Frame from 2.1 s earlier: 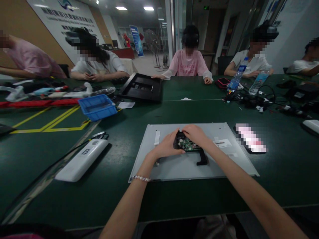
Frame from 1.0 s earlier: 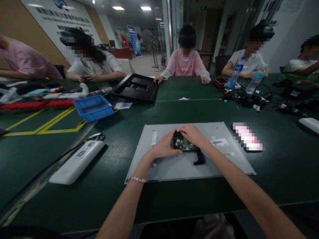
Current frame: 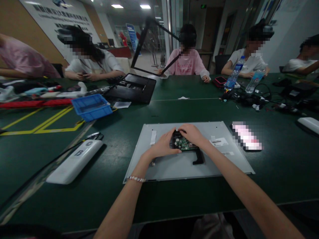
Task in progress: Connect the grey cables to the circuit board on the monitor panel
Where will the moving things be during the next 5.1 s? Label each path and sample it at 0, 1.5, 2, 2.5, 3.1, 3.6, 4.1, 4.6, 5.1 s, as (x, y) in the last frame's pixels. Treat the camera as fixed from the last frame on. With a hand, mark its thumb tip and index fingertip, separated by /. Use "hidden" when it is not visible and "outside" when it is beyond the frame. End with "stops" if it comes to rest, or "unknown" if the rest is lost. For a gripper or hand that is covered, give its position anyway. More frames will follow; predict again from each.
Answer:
small white tape piece: (213, 137) (213, 137) (209, 137) (198, 142) (199, 143) stops
left hand: (180, 152)/(177, 127) (180, 152)/(176, 128) (180, 153)/(177, 128) (195, 147)/(199, 138) (197, 150)/(201, 144) (280, 214)/(302, 229) outside outside (272, 230)/(272, 227)
right hand: (181, 131)/(178, 131) (217, 139)/(212, 136) (213, 137)/(211, 137) (203, 142)/(200, 141) (203, 142)/(200, 141) (206, 133)/(203, 132) (207, 132)/(203, 131) (207, 133)/(204, 132) (209, 135)/(205, 135)

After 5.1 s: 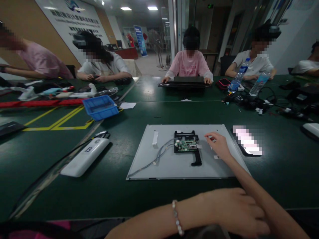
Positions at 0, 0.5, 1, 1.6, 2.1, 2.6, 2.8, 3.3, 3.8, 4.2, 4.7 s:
small white tape piece: (179, 131) (179, 131) (179, 131) (179, 131) (179, 131) (180, 127) (196, 126) (202, 132) stops
small white tape piece: (199, 146) (199, 146) (199, 142) (213, 136) hidden hidden hidden hidden (210, 141) stops
left hand: (260, 232)/(261, 229) (179, 131)/(180, 128) (177, 129)/(178, 132) (176, 130)/(176, 129) (181, 147)/(176, 129) (181, 149)/(176, 130) (181, 149)/(176, 130) (181, 149)/(176, 129) (180, 152)/(177, 128) stops
right hand: (208, 138)/(205, 138) (204, 142)/(201, 139) (201, 142)/(200, 142) (216, 135)/(214, 134) (190, 128)/(187, 125) (180, 126)/(181, 128) (196, 128)/(193, 129) (206, 136)/(202, 133) (211, 136)/(206, 133) (210, 137)/(206, 132) (209, 140)/(207, 131)

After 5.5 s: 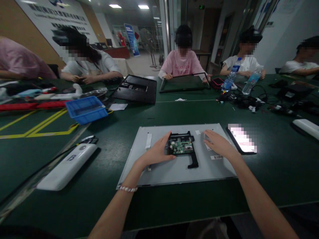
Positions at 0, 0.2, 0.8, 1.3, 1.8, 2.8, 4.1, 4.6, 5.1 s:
small white tape piece: (198, 132) (198, 132) (198, 132) (198, 132) (196, 132) (178, 132) (173, 133) stops
right hand: (205, 141)/(203, 132) (205, 141)/(202, 132) (205, 141)/(202, 131) (203, 137)/(198, 133) (201, 134)/(197, 134) (180, 132)/(178, 133) (176, 135)/(173, 135) (199, 133)/(195, 130) (212, 142)/(210, 140)

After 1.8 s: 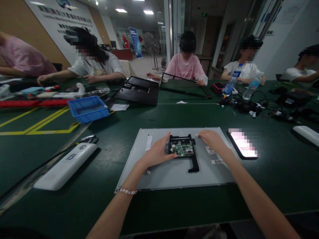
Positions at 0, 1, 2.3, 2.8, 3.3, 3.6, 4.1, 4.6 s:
small white tape piece: (197, 135) (179, 135) (174, 135) stops
small white tape piece: (208, 145) (208, 145) (208, 145) (210, 144) (211, 144) (210, 142) (196, 149) (196, 150)
left hand: (176, 156)/(170, 132) (176, 157)/(171, 134) (176, 157)/(171, 134) (176, 157)/(171, 134) (176, 157)/(172, 133) (177, 156)/(174, 133) (192, 156)/(195, 146) (193, 158)/(197, 151)
right hand: (202, 137)/(198, 137) (182, 135)/(179, 135) (177, 137)/(174, 137) (200, 136)/(196, 133) (213, 146)/(211, 143) (211, 144)/(209, 141) (199, 149)/(197, 146) (198, 149)/(198, 148)

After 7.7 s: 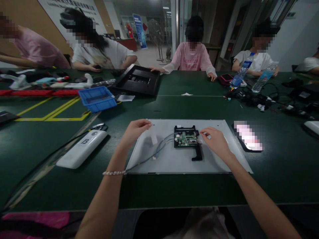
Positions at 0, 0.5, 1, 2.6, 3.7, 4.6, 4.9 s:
long white tape strip: (154, 136) (160, 145) (160, 145) (162, 149) (161, 146) (162, 146) (163, 143)
small white tape piece: (200, 141) (200, 141) (200, 141) (200, 141) (200, 140) (200, 139) (211, 133)
left hand: (152, 126)/(153, 127) (159, 137)/(160, 137) (159, 139)/(159, 139) (163, 151)/(158, 148) (161, 144)/(160, 144) (163, 149)/(161, 143) (165, 138)/(163, 137)
right hand: (204, 135)/(200, 135) (200, 138)/(195, 137) (201, 138)/(196, 137) (227, 177)/(211, 178) (202, 141)/(199, 138) (203, 140)/(200, 139) (213, 133)/(211, 133)

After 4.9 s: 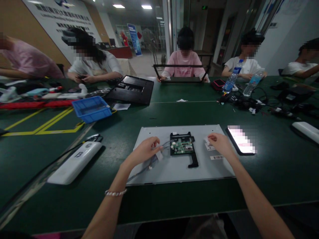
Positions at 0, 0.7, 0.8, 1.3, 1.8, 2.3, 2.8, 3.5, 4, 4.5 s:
long white tape strip: (159, 154) (159, 156) (159, 156) (159, 156) (156, 152) (154, 149) (150, 146) stops
small white tape piece: (175, 133) (175, 132) (176, 132) (198, 132) stops
left hand: (162, 147)/(160, 146) (175, 134)/(174, 136) (176, 132)/(174, 135) (197, 133)/(196, 135) (168, 155)/(171, 143) (154, 157)/(161, 152) (151, 153)/(155, 152) (180, 141)/(178, 131) (178, 151)/(173, 130) (176, 154)/(174, 130)
right hand: (209, 140)/(207, 139) (211, 138)/(208, 137) (211, 138)/(208, 137) (210, 138)/(208, 137) (207, 141)/(206, 137) (208, 142)/(206, 138) (208, 141)/(207, 138) (208, 139)/(206, 138) (203, 138)/(200, 135) (200, 135)/(198, 137)

